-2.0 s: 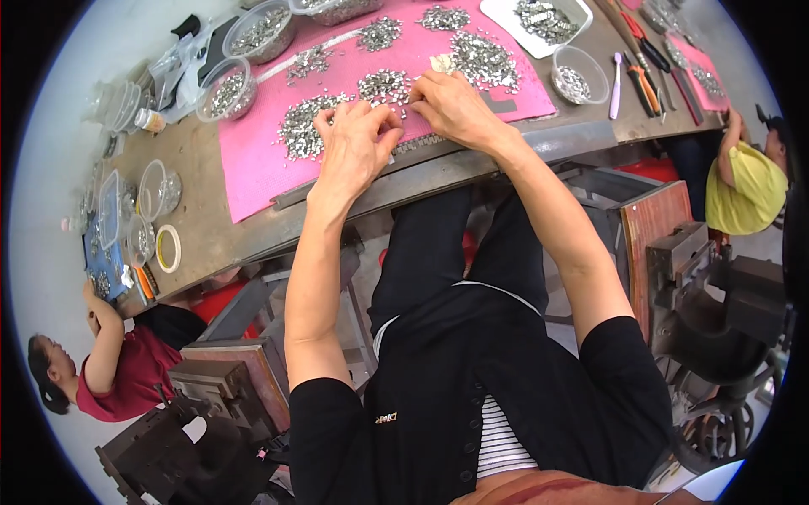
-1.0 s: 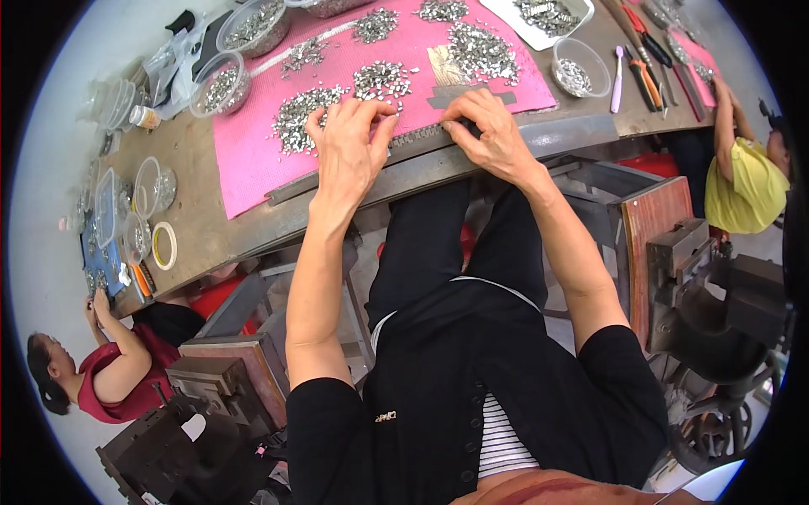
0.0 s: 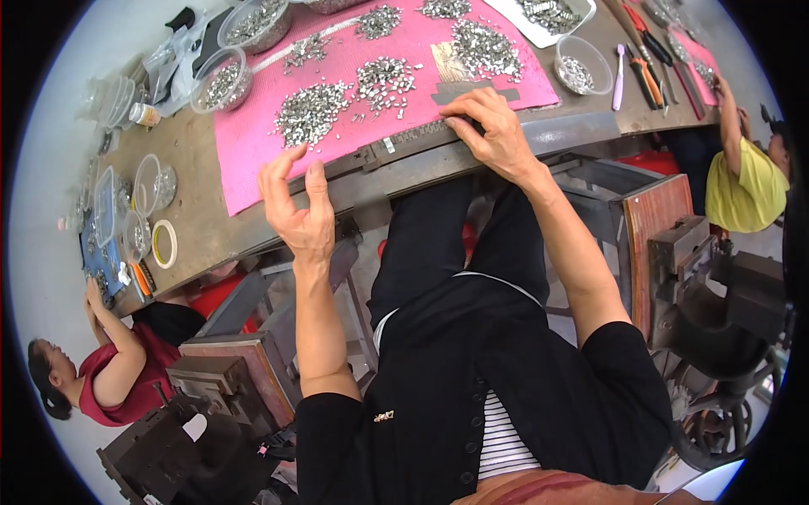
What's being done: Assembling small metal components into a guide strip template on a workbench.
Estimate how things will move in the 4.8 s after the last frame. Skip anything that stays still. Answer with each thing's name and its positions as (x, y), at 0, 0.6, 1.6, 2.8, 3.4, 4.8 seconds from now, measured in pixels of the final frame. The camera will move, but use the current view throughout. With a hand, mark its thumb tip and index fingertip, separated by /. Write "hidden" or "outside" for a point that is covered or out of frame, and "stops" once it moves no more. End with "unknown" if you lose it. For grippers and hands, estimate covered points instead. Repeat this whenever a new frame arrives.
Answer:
left hand: (318, 162)/(299, 148) (404, 263)/(309, 117) (458, 282)/(394, 106) (511, 310)/(467, 113) (498, 302)/(443, 52) (451, 375)/(444, 139)
right hand: (452, 122)/(447, 112) (684, 330)/(707, 308) (699, 320)/(721, 302) (711, 370)/(739, 354) (721, 397)/(744, 389) (704, 449)/(720, 446)

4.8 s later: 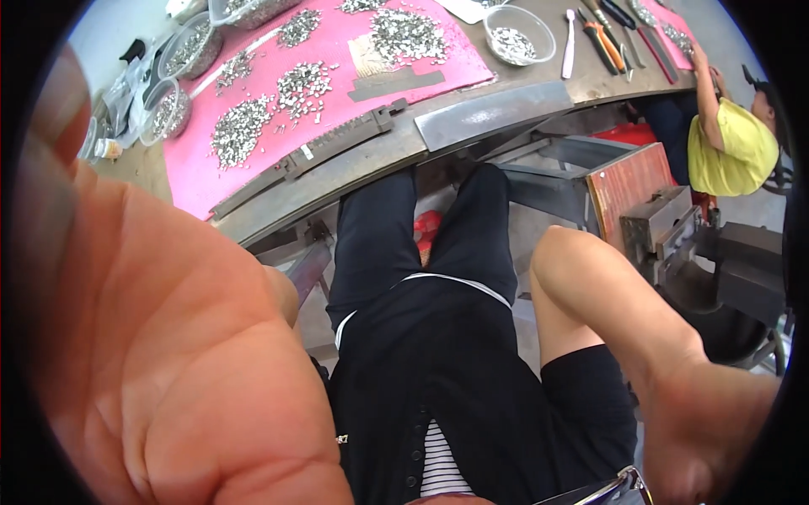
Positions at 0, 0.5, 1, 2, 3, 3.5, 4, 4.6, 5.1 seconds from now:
dark metal guide strip template: (324, 146) (324, 146) (324, 146) (324, 146) (360, 126) (355, 146) (342, 146) (332, 155) (332, 155)
left hand: (166, 396)/(62, 272) (165, 407)/(72, 314) (162, 463)/(76, 402) outside (362, 147)/(353, 118) (351, 159)/(347, 142) (355, 155)/(338, 129) (297, 52)/(286, 52) (290, 48)/(287, 49)
right hand: (694, 454)/(712, 451) (681, 481)/(697, 480) (708, 423)/(729, 416) (635, 433)/(688, 397) (400, 118)/(395, 83) (400, 151)/(396, 145) outside (360, 58)/(364, 57) (361, 89)/(363, 82)

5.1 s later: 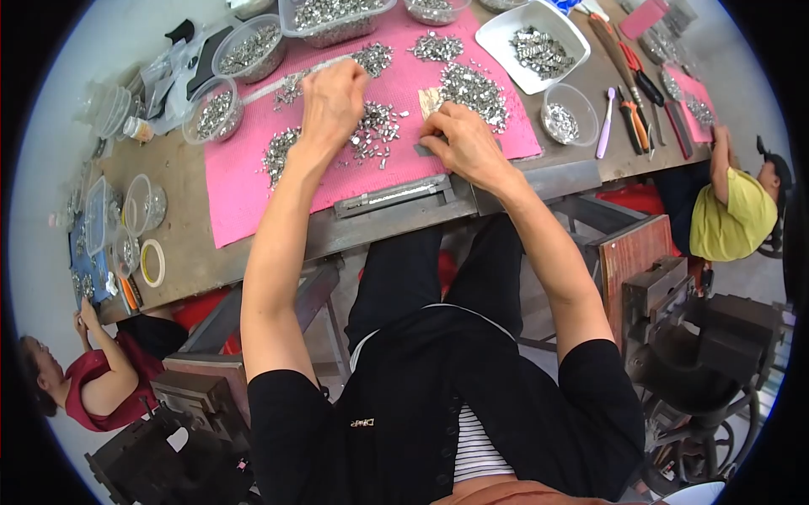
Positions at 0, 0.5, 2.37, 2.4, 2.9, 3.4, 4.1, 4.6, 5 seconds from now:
left hand: (365, 78)/(360, 77) (412, 145)/(404, 143) (396, 163)/(398, 150) (384, 148)/(388, 136) (334, 81)/(331, 74) (349, 81)/(346, 77) (407, 180)/(406, 175) (412, 187)/(411, 180) (410, 198)/(411, 176)
right hand: (426, 138)/(429, 131) (435, 178)/(439, 172) (418, 106)/(418, 101) (411, 93)/(412, 87) (392, 63)/(395, 60) (393, 65)/(397, 61) (398, 64)/(403, 58) (430, 149)/(432, 142) (432, 145)/(436, 140)

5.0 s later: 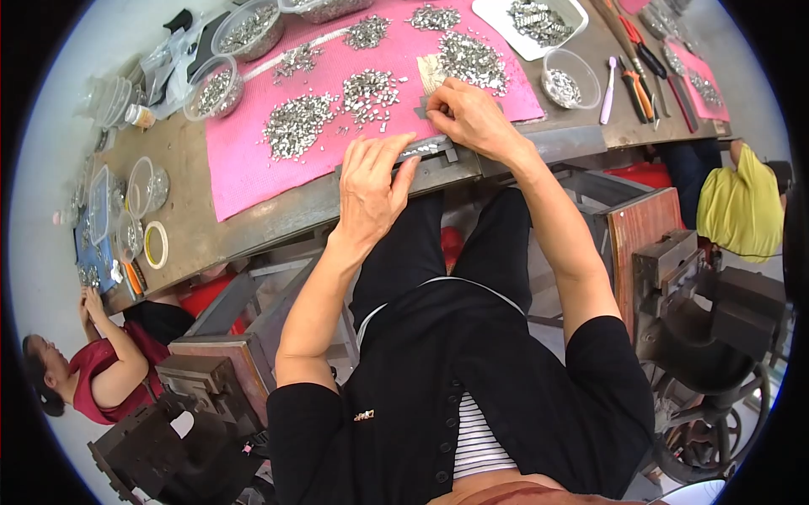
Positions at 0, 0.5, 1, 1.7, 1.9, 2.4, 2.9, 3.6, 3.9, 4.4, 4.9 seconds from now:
dark metal guide strip template: (402, 155) (393, 159) (392, 158) (414, 154) (414, 154) (414, 154) (414, 154) (418, 156) (418, 156) (411, 163) (408, 163)
left hand: (412, 163)/(412, 140) (403, 164)/(393, 126) (399, 163)/(396, 125) (421, 116)/(446, 95) (420, 107)/(426, 89) (441, 108)/(439, 100) (400, 120)/(398, 112) (408, 146)/(406, 143) (407, 147)/(405, 144) (412, 152)/(409, 143) (409, 160)/(408, 141)
right hand: (433, 112)/(436, 107) (424, 147)/(424, 140) (425, 154)/(419, 144) (461, 131)/(447, 112) (474, 114)/(466, 102) (467, 119)/(466, 111) (443, 111)/(453, 105) (448, 132)/(447, 127) (444, 137)/(441, 132) (435, 143)/(436, 137) (429, 146)/(430, 140)

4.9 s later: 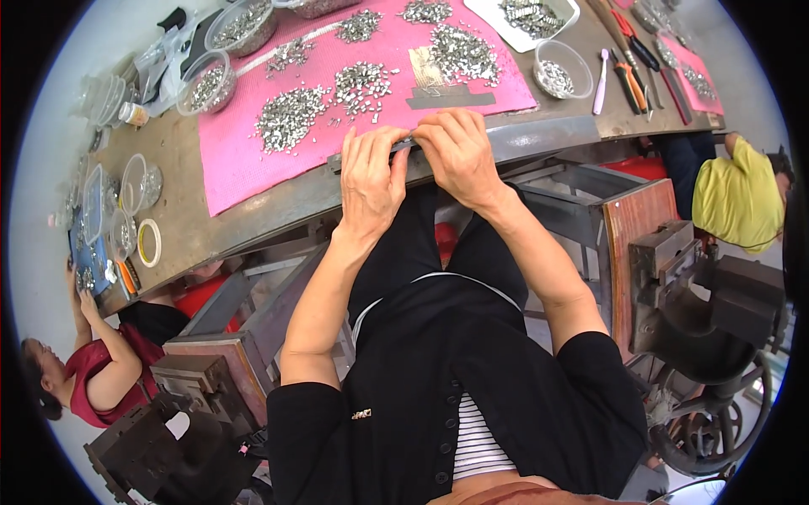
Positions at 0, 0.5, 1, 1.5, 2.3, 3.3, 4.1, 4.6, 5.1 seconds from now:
dark metal guide strip template: (399, 148) (396, 147) (394, 146) (391, 145) (378, 147) (355, 157) stops
right hand: (422, 136)/(422, 130) (436, 103)/(433, 93) (428, 84)/(429, 80) (428, 83)/(426, 77) (421, 137)/(416, 132) (425, 139)/(426, 133) (427, 139)/(425, 131) (422, 140)/(418, 130) (427, 134)/(425, 126)

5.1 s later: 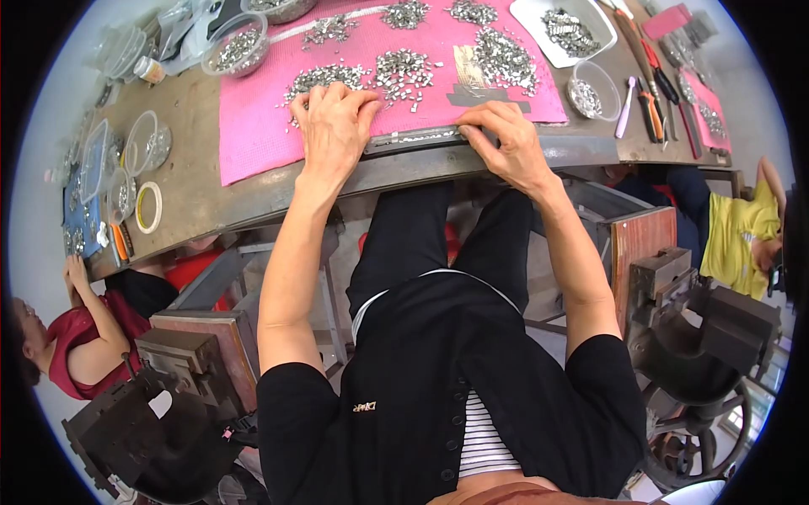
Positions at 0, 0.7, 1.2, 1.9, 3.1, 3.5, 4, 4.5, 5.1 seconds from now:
left hand: (377, 105)/(373, 100) (376, 108)/(371, 102) (384, 115)/(380, 114) (402, 140)/(397, 136) (381, 134)/(380, 126) (380, 135)/(380, 131) (382, 138)/(382, 134) (383, 140)/(376, 113) (384, 139)/(379, 113)
right hand: (464, 132)/(463, 124) (465, 133)/(464, 124) (462, 134)/(458, 125) (457, 118)/(454, 111) (359, 109)/(355, 106) (357, 107)/(352, 104) (359, 99)/(362, 90) (456, 90)/(459, 91) (453, 94)/(458, 95)

